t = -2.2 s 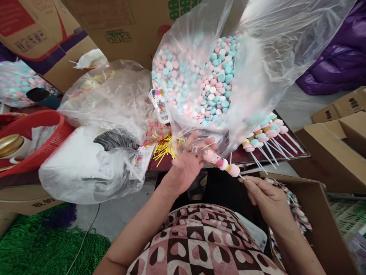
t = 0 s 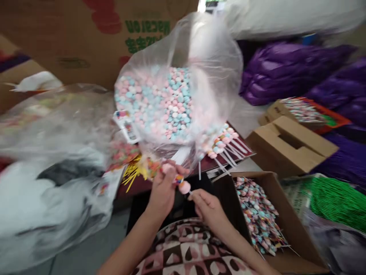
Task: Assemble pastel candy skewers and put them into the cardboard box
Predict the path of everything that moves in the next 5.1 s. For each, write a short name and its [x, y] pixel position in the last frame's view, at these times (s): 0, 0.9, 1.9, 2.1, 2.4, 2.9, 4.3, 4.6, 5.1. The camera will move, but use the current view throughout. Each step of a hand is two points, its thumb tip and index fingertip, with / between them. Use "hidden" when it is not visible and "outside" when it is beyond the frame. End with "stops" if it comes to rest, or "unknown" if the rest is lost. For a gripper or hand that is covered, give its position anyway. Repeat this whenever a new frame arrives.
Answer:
pastel candy skewer in clear printed wrapper: [177, 179] [172, 182] [174, 178] [169, 174] [171, 177] [172, 176] [166, 170] [162, 171] [157, 178]
left hand: [175, 168]/[174, 166] [163, 174]/[167, 169] [168, 173]/[176, 172] [171, 176]/[175, 180] [172, 179]/[177, 187] [176, 182]/[178, 186] [165, 179]/[167, 179] [167, 183]/[166, 186] [148, 174]/[154, 167]
right hand: [193, 194]/[189, 201] [189, 197]/[186, 201] [184, 198]/[180, 192] [182, 196]/[176, 191] [182, 179]/[179, 176] [182, 179]/[179, 178] [175, 188]/[171, 189] [172, 187]/[171, 192] [175, 190]/[171, 187]

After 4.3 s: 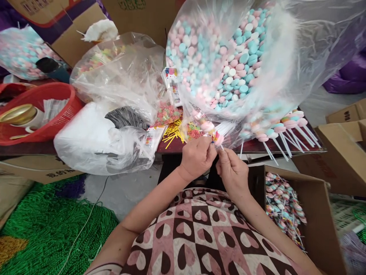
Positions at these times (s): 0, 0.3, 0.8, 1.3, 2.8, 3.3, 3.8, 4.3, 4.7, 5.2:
pastel candy skewer in clear printed wrapper: [212, 134] [210, 133] [206, 137] [205, 140] [214, 137] [220, 142] [222, 143] [217, 142] [214, 142] [213, 143]
left hand: [210, 142]/[212, 143] [213, 146]/[213, 148] [207, 128]/[207, 125] [210, 129]/[213, 130] [225, 149]/[217, 143] [221, 153]/[221, 151] [221, 154]/[220, 150] [221, 154]/[215, 152] [218, 153]/[208, 151] [217, 153]/[207, 152]
right hand: [220, 152]/[212, 153] [218, 151]/[212, 156] [220, 155]/[212, 152] [218, 159]/[212, 162] [231, 153]/[228, 148] [225, 153]/[220, 153] [225, 156]/[220, 159] [222, 154]/[219, 157] [220, 155]/[218, 151] [219, 151]/[214, 150]

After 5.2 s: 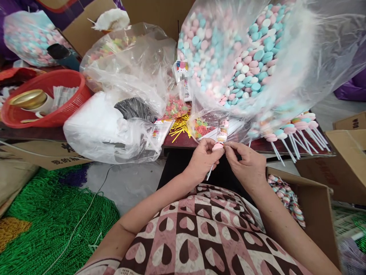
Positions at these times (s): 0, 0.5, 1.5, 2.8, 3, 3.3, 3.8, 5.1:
pastel candy skewer in clear printed wrapper: [221, 137] [221, 138] [224, 139] [224, 139] [227, 141] [226, 139] [223, 142] [221, 146]
left hand: [226, 147]/[215, 146] [225, 147]/[216, 146] [225, 148]/[218, 145] [224, 147]/[218, 142] [225, 145]/[223, 140] [228, 149]/[224, 141] [222, 151]/[221, 141] [219, 153]/[223, 149]
right hand: [228, 146]/[222, 145] [228, 146]/[224, 146] [228, 150]/[225, 154] [227, 151]/[224, 155] [233, 149]/[230, 149] [233, 146]/[231, 145] [230, 143]/[227, 144] [224, 151]/[225, 154]

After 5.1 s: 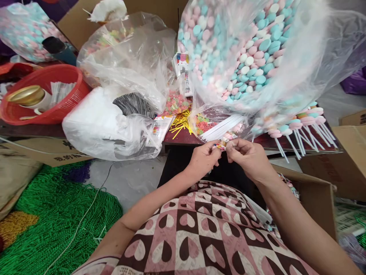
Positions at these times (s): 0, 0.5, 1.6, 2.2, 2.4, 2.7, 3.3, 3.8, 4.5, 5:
pastel candy skewer in clear printed wrapper: [222, 142] [224, 138] [231, 139] [217, 140] [217, 142] [215, 141] [203, 138] [205, 135] [209, 133] [209, 133]
left hand: [220, 149]/[225, 145] [227, 145]/[229, 145] [226, 143]/[229, 144] [217, 136]/[224, 136] [218, 136]/[224, 135] [216, 136]/[225, 135] [201, 127]/[208, 130] [207, 127]/[218, 132] [211, 138]/[208, 137] [211, 139]/[212, 137]
right hand: [226, 148]/[227, 151] [228, 145]/[225, 143] [231, 151]/[227, 152] [233, 146]/[227, 144] [230, 146]/[224, 144] [225, 148]/[220, 146] [232, 153]/[226, 156] [221, 156]/[211, 155] [225, 162]/[221, 153] [226, 159]/[222, 151]

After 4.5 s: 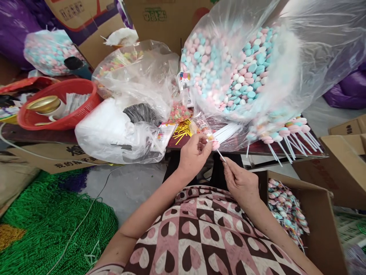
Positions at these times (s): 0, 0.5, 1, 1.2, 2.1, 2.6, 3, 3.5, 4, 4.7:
pastel candy skewer in clear printed wrapper: [209, 138] [209, 138] [206, 138] [205, 138] [208, 132] [208, 132] [209, 131] [208, 131] [205, 135] [200, 134]
left hand: [211, 142]/[209, 141] [211, 143]/[212, 142] [209, 139]/[209, 142] [206, 140]/[206, 144] [209, 141]/[209, 142] [205, 142]/[208, 144] [206, 141]/[209, 142] [205, 142]/[208, 144] [206, 146]/[207, 149] [198, 124]/[204, 128]
right hand: [225, 164]/[221, 157] [225, 162]/[222, 155] [221, 158]/[215, 152] [217, 158]/[210, 155] [216, 146]/[210, 145] [216, 146]/[210, 145] [216, 145]/[210, 144] [214, 145]/[208, 144] [212, 145]/[210, 152] [219, 142]/[216, 143]

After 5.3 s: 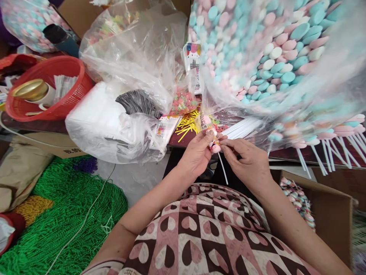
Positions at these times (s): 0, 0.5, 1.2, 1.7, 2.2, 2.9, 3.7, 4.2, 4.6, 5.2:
pastel candy skewer in clear printed wrapper: [212, 139] [211, 143] [215, 144] [214, 145] [215, 144] [205, 143] [211, 147] [217, 143] [214, 146] [212, 148]
left hand: [217, 129]/[216, 130] [212, 130]/[215, 132] [218, 128]/[216, 121] [220, 129]/[218, 127] [227, 128]/[218, 128] [210, 120]/[208, 124] [219, 127]/[215, 128] [217, 121]/[215, 129] [217, 123]/[217, 131] [220, 126]/[218, 133]
right hand: [222, 146]/[217, 145] [221, 146]/[221, 150] [226, 145]/[220, 144] [230, 146]/[224, 150] [231, 150]/[223, 150] [231, 148]/[226, 153] [225, 149]/[221, 153] [236, 141]/[236, 143] [230, 148]/[223, 149] [224, 151]/[223, 152]

